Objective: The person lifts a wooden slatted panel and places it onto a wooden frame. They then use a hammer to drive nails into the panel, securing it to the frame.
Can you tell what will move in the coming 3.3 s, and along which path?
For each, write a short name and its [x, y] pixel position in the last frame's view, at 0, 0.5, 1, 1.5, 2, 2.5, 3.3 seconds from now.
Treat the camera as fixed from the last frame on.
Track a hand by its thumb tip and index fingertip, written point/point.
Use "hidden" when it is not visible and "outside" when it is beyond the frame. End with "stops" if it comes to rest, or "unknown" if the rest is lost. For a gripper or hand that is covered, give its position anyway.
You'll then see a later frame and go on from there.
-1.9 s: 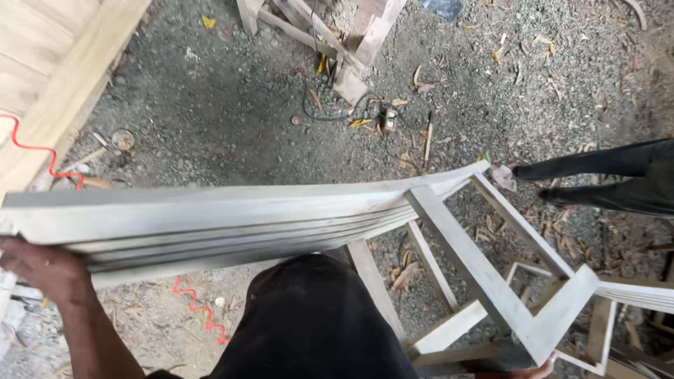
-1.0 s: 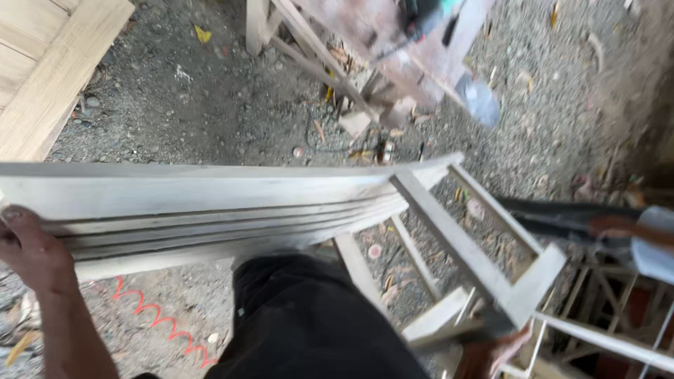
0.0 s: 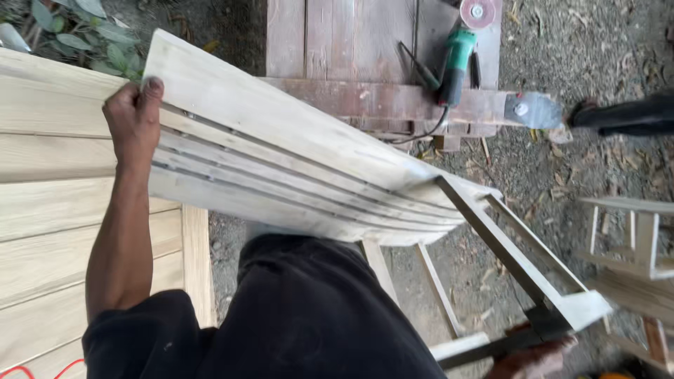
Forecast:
pale wooden slat-back chair: [358, 189] [263, 131] [257, 79] outside outside [322, 34] outside
left hand: [155, 77]/[147, 106] outside outside outside outside unknown
right hand: [564, 333]/[529, 317] [440, 339]/[428, 320] [388, 310]/[387, 300] [329, 218]/[349, 231] [378, 42]/[373, 99] outside/[430, 42] [395, 22]/[392, 39]

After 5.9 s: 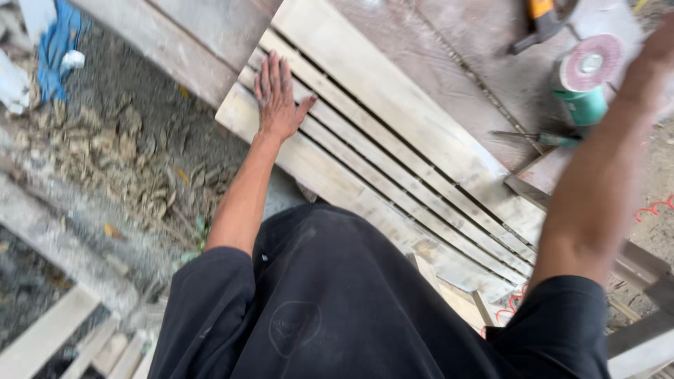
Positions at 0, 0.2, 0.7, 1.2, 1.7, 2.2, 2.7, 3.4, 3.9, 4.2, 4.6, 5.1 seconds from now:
pale wooden slat-back chair: [421, 184] [421, 175] [432, 171] [432, 171] [432, 171] [432, 171] [440, 189] [448, 198] [447, 202] stops
small metal nail punch: hidden [463, 61] [346, 203] [339, 221] [317, 199] [279, 164] [280, 86] [268, 80] [270, 79] [266, 84] [274, 76] [272, 79]
green-handled chisel: [539, 138] [539, 138] [539, 138] [539, 138] [539, 138] [539, 138] [539, 138] [539, 138] [498, 133] [482, 131] [452, 149] [488, 213]
left hand: [316, 98]/[283, 59] [319, 93]/[287, 53] [327, 108]/[310, 67] [308, 182]/[315, 150] [314, 198]/[319, 188] [290, 143]/[295, 148] [295, 100]/[276, 93] [289, 94]/[270, 91] [292, 94]/[269, 90] [290, 97]/[268, 92] [299, 92]/[276, 85] [298, 93]/[274, 87]

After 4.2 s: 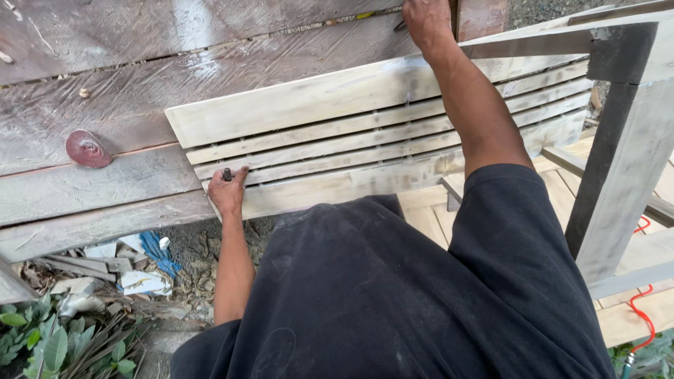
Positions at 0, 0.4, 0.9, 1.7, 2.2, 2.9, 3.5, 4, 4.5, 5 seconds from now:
green-handled chisel: [403, 23] [360, 95] [470, 86] [467, 82] [468, 82] [484, 88] [497, 93] [492, 103] [491, 105] [489, 107]
right hand: [414, 8]/[412, 9] [354, 92]/[357, 74] [471, 85]/[464, 92] [465, 81]/[465, 77] [465, 80]/[461, 81] unknown

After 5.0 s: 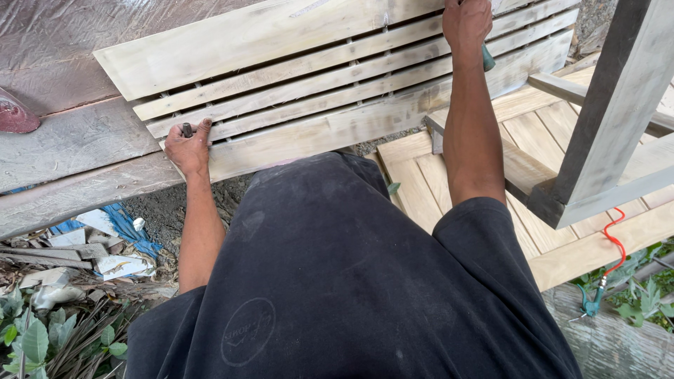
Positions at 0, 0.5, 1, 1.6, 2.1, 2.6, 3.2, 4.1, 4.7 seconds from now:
green-handled chisel: [475, 37] [475, 39] [471, 35] [478, 25] [476, 28] [470, 31] [482, 19] [459, 21] [455, 7]
right hand: outside/[458, 8] outside/[459, 6] outside outside outside outside outside [433, 2]/[452, 12] outside/[457, 1]

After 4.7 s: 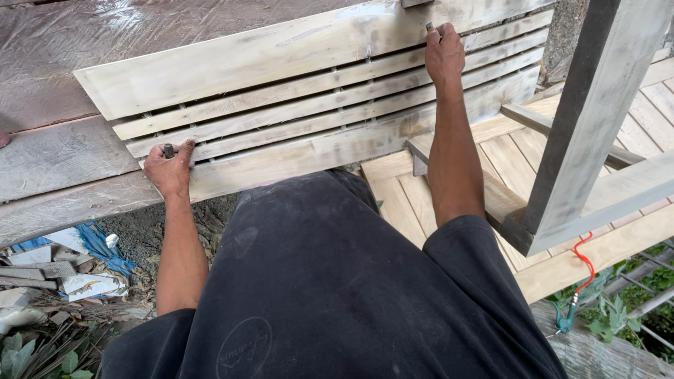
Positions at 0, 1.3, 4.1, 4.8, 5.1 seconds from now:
green-handled chisel: [434, 42] [457, 61] outside stops
yellow and black claw hammer: hidden hidden hidden [281, 232] [304, 256]
left hand: [192, 140]/[179, 154] [192, 139]/[179, 153] [200, 140]/[185, 153] [252, 220]/[271, 219] [257, 248]/[263, 229]
right hand: [434, 31]/[435, 37] [426, 28]/[434, 33] outside [257, 249]/[262, 232] [282, 265]/[273, 244]

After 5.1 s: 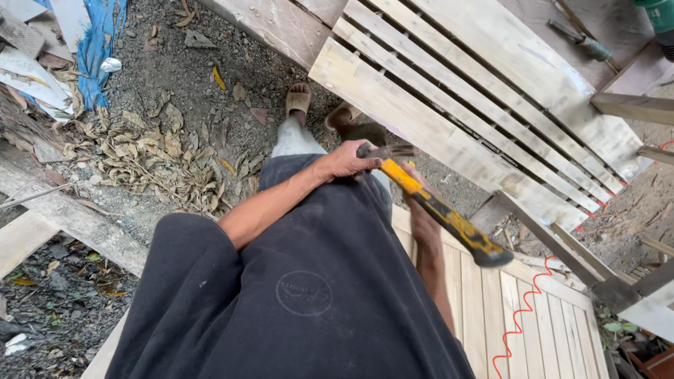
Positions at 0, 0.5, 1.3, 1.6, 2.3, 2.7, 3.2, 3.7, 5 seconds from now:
small metal nail punch: hidden hidden [336, 115] [334, 70] [338, 65] [342, 60] [344, 53] [356, 59] [348, 35]
yellow and black claw hammer: [421, 197] [408, 184] [416, 170] [418, 167] [418, 168] [419, 168] [419, 165] [420, 134] [416, 144]
left hand: [382, 161]/[377, 155] [353, 121]/[355, 117] [339, 114]/[339, 109] [341, 68]/[337, 63] [344, 59]/[341, 56] [346, 57]/[341, 52] [355, 57]/[343, 42] [357, 64]/[358, 49] [361, 39]/[350, 31]
right hand: [412, 186]/[408, 167] [406, 206]/[405, 199] [408, 180]/[413, 183] [407, 176]/[413, 181] [407, 176]/[415, 181] [409, 176]/[416, 181] [410, 174]/[417, 178] [413, 163]/[410, 152] [409, 161]/[405, 168]

